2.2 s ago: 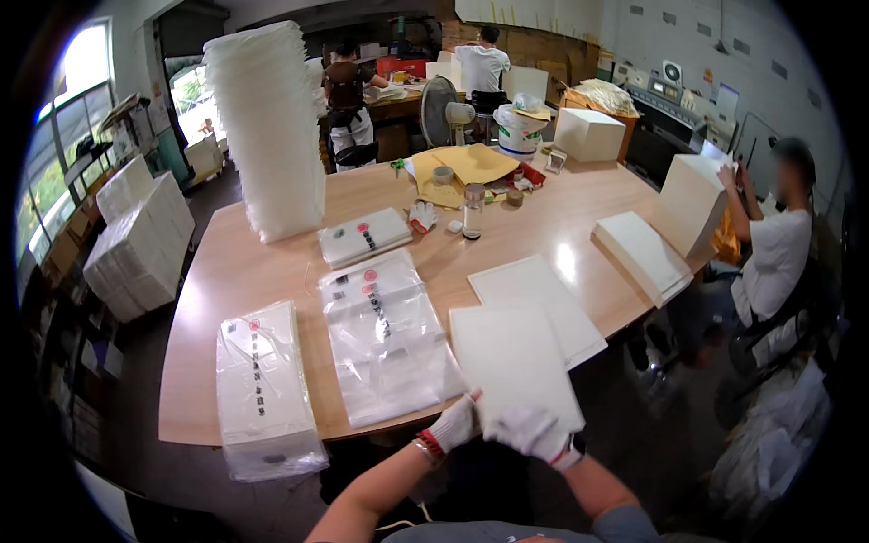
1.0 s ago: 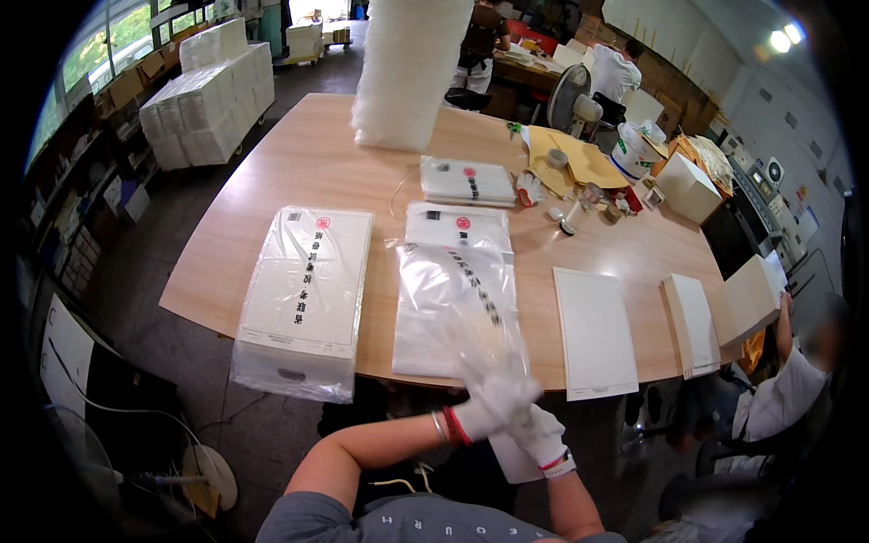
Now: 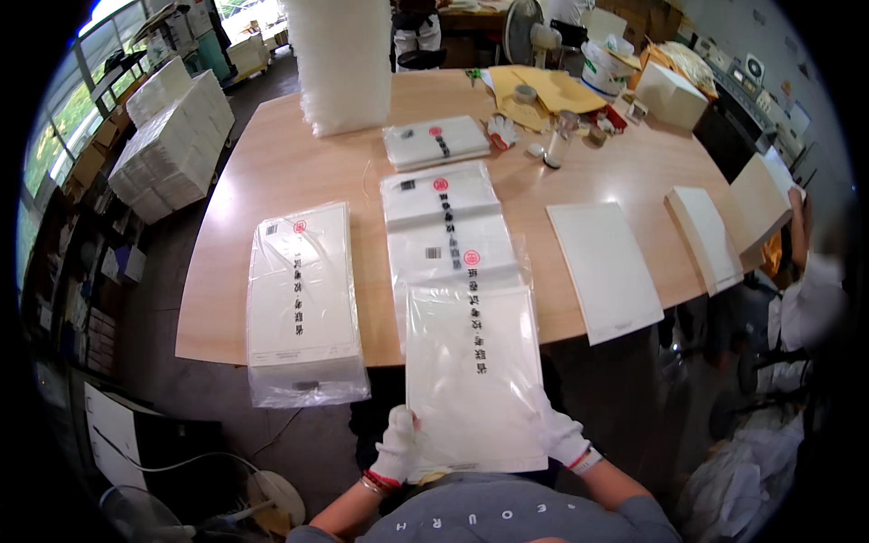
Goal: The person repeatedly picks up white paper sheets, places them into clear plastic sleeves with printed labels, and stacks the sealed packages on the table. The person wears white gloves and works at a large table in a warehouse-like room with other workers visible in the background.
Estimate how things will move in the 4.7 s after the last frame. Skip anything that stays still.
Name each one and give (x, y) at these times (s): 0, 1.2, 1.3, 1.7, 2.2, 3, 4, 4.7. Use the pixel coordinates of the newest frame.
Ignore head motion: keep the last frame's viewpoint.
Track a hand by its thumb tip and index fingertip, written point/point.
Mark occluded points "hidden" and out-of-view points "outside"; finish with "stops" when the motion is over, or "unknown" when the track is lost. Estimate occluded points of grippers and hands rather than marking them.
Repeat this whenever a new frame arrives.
white paper sheet: (474, 377) (294, 276) (303, 281) stops
clear printed plastic sleeve: (471, 346) (296, 291) (304, 296) stops
white paper sheet: (604, 270) (604, 270) (604, 270) (604, 270) (604, 270) (604, 270) (604, 270) (579, 327)
clear printed plastic sleeve: (448, 238) (448, 238) (448, 238) (448, 238) (448, 238) (464, 257) (462, 262) (462, 269)
left hand: (416, 426)/(409, 419) (257, 364)/(260, 364) (258, 357)/(259, 356) (316, 414)/(316, 409) (480, 327)/(473, 313) (468, 303)/(466, 302) (471, 266)/(466, 236) (549, 357)/(552, 353)
right hand: (533, 422)/(543, 385) (367, 374)/(355, 364) (353, 367)/(349, 367) (435, 387)/(429, 388) (499, 394)/(492, 394) (484, 363)/(474, 364) (500, 352)/(495, 330) (582, 385)/(588, 372)

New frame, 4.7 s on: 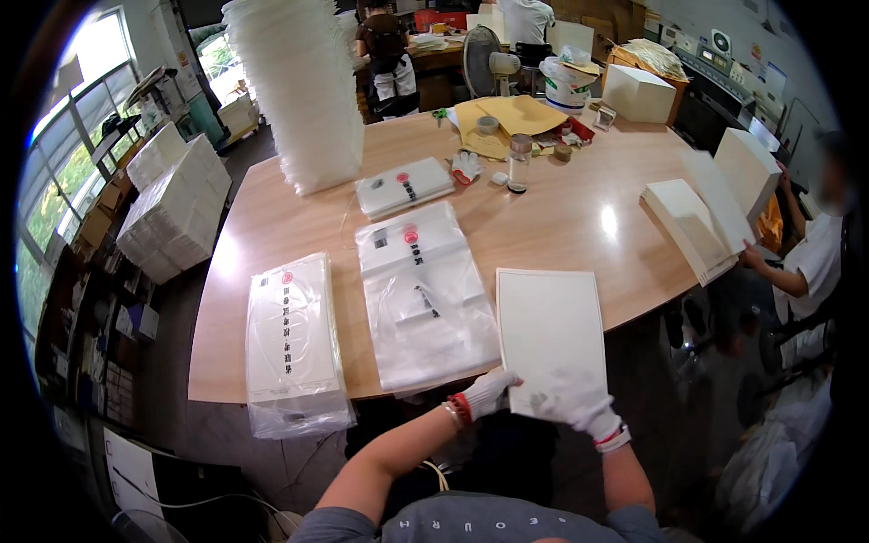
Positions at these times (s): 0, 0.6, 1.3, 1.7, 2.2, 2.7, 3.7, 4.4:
white paper sheet: (551, 342) (545, 333) (455, 379) (453, 402) (441, 411) (432, 391) (295, 328) (295, 328)
clear printed plastic sleeve: (428, 305) (428, 305) (441, 316) (446, 343) (445, 415) (437, 401) (295, 342) (295, 342)
left hand: (521, 376)/(525, 372) (456, 352)/(447, 312) (464, 391)/(474, 367) (395, 398)/(381, 380) (409, 503)/(413, 483) (408, 473)/(405, 473) (309, 459)/(315, 459) (422, 313)/(409, 294)
right hand: (553, 400)/(558, 386) (536, 382)/(540, 364) (492, 348)/(503, 325) (504, 379)/(516, 343) (504, 478)/(501, 452) (516, 437)/(508, 431) (473, 396)/(467, 394) (570, 300)/(578, 287)

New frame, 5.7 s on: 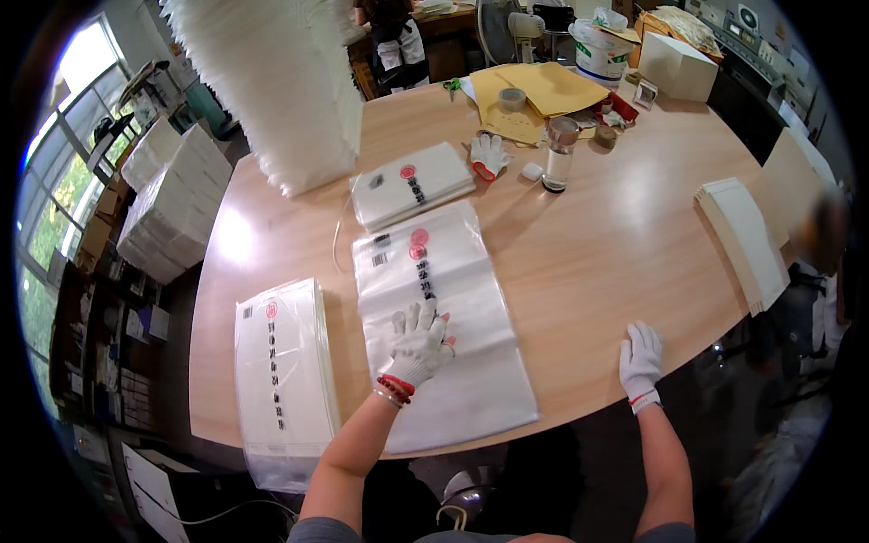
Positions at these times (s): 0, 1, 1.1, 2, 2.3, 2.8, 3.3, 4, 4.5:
stack of white paper sheets: (743, 242) (743, 242) (743, 242) (743, 242) (743, 242) (658, 276) (656, 288) (624, 308) (635, 316)
white paper sheet: hidden hidden hidden (763, 245) (763, 245) (665, 272) (660, 280) (629, 305) (639, 316)
left hand: (446, 335)/(441, 311) (382, 486)/(373, 475) (383, 484)/(374, 472) (396, 507)/(380, 490) (404, 514)/(399, 496) (410, 502)/(416, 492) (407, 497)/(412, 484) (437, 444)/(437, 439) (460, 396)/(454, 393)
right hand: (626, 343)/(632, 328) (717, 320)/(715, 323) (723, 320)/(721, 324) (733, 318)/(733, 318) (696, 345)/(691, 342) (713, 280)/(721, 266) (685, 254)/(698, 244) (681, 257)/(699, 250) (520, 447)/(509, 442)

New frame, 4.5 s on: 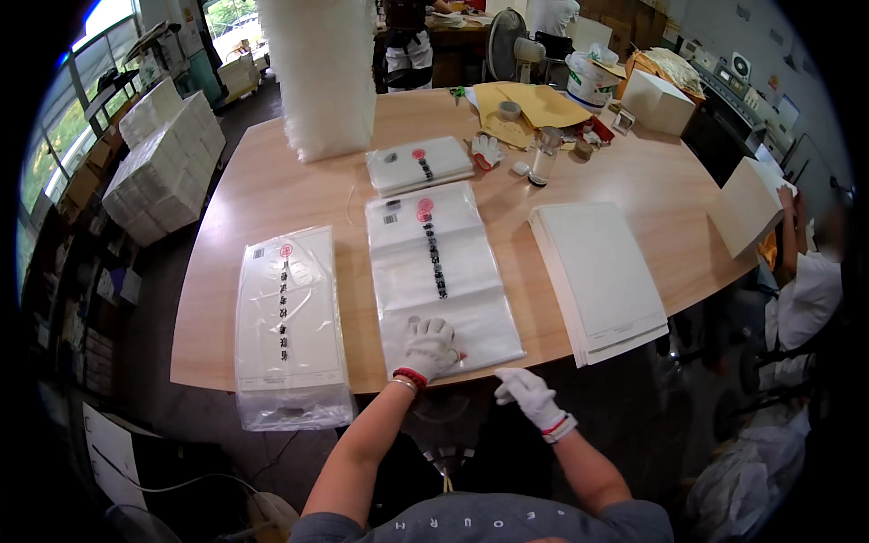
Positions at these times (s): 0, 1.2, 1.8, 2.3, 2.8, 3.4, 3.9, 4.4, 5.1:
white paper sheet: (602, 277) (602, 277) (602, 277) (608, 277) (568, 364) (506, 371) (461, 382) (461, 401) (459, 405)
clear printed plastic sleeve: (441, 281) (438, 284) (439, 282) (448, 298) (452, 292) (429, 298) (442, 296) (456, 366) (461, 415)
left hand: (453, 339)/(448, 336) (444, 292)/(449, 300) (454, 276)/(449, 258) (478, 388)/(489, 371) (527, 410)/(533, 381) (457, 331)/(443, 296) (439, 376)/(447, 360) (404, 448)/(398, 435) (422, 502)/(425, 501)
right hand: (509, 377)/(498, 376) (458, 313)/(466, 299) (437, 323)/(432, 311) (594, 337)/(601, 317) (614, 380)/(605, 375) (546, 412)/(545, 397) (514, 345)/(526, 325) (524, 441)/(536, 408) (522, 450)/(509, 442)

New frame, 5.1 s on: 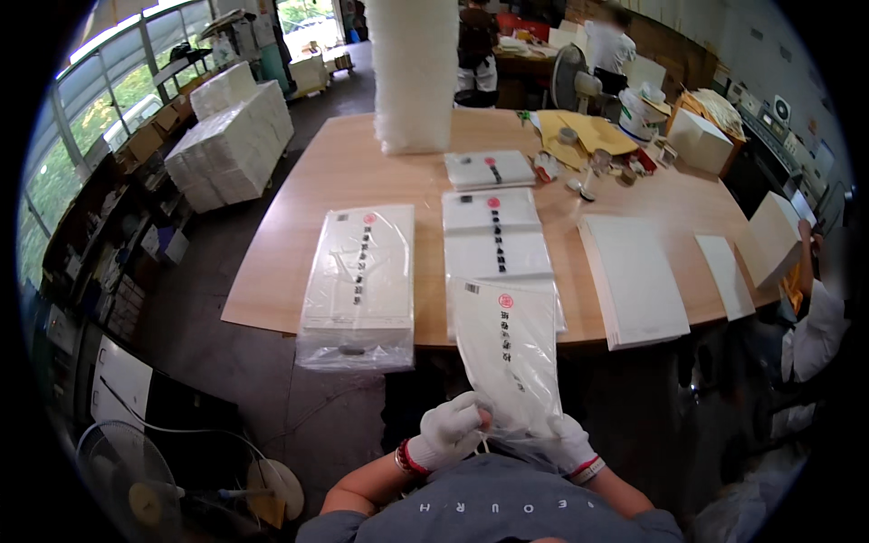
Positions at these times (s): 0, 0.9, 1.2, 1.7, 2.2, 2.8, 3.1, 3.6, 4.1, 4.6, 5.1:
white paper sheet: (509, 356) (360, 269) stops
clear printed plastic sleeve: (509, 365) (358, 284) stops
white paper sheet: (638, 278) (638, 278) (638, 278) (638, 278) (638, 278) (639, 276) (605, 332) (603, 332) (562, 335) (504, 322) (508, 334)
clear printed plastic sleeve: (500, 255) (500, 255) (500, 255) (505, 247) (513, 248) (508, 265) (508, 265) (508, 265) (502, 262) (497, 253) (512, 271)
left hand: (472, 424)/(476, 421) (421, 390)/(422, 385) (506, 299)/(503, 295) (492, 264)/(493, 268) (522, 256)/(520, 242) (567, 367)/(575, 358) (576, 353)/(581, 354) (565, 385)/(573, 349) (513, 272)/(515, 269) (522, 308)/(530, 290) (459, 322)/(453, 306)
right hand: (554, 414)/(542, 410) (480, 386)/(475, 384) (515, 388)/(509, 386) (519, 297)/(517, 299) (499, 311)/(498, 301) (633, 332)/(638, 323) (597, 386)/(596, 380) (588, 363)/(588, 352) (587, 378)/(591, 360) (548, 295)/(567, 278) (566, 313)/(580, 289)

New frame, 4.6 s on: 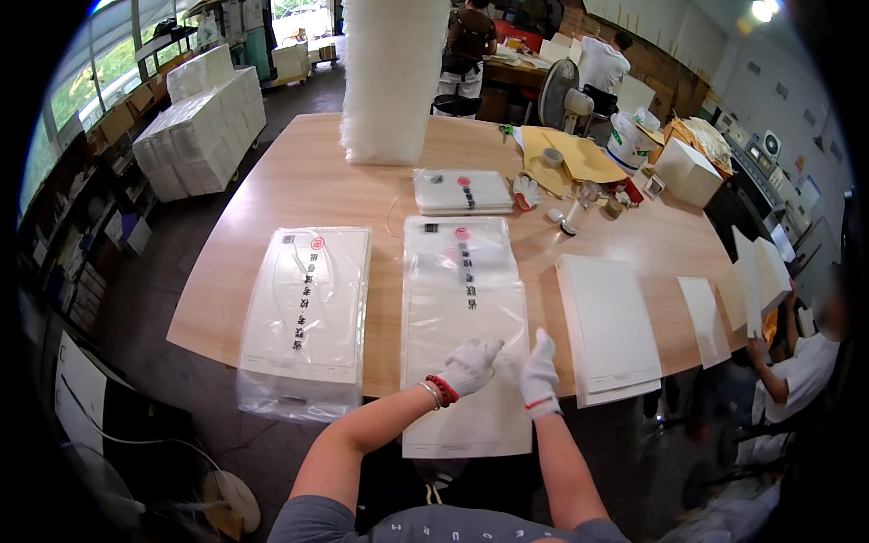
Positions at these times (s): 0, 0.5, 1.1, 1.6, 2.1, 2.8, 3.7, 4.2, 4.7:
white paper sheet: (467, 369) (471, 385) (463, 430) (460, 434) (298, 291) (314, 299) stops
clear printed plastic sleeve: (464, 301) (480, 325) (465, 418) (462, 451) (296, 311) (310, 315) stops
white paper sheet: (612, 322) (612, 322) (612, 322) (612, 322) (612, 322) (612, 322) (612, 322) (626, 328) (591, 391)
clear printed plastic sleeve: hidden (468, 308) (468, 308) (468, 308) (468, 308) (468, 308) (481, 302) (488, 314) (472, 329)
left hand: (488, 363)/(499, 343) (416, 374)/(411, 355) (397, 494)/(395, 489) (414, 506)/(421, 508) (237, 373)/(239, 370) (471, 367)/(469, 358) (485, 304)/(486, 290) (465, 344)/(470, 318) (541, 410)/(550, 410)
right hand: (519, 349)/(542, 332) (537, 372)/(555, 347) (512, 507)/(519, 480) (547, 484)/(534, 475) (352, 398)/(343, 393) (473, 437)/(466, 436) (462, 348)/(466, 336) (580, 385)/(592, 365) (548, 436)/(557, 425)

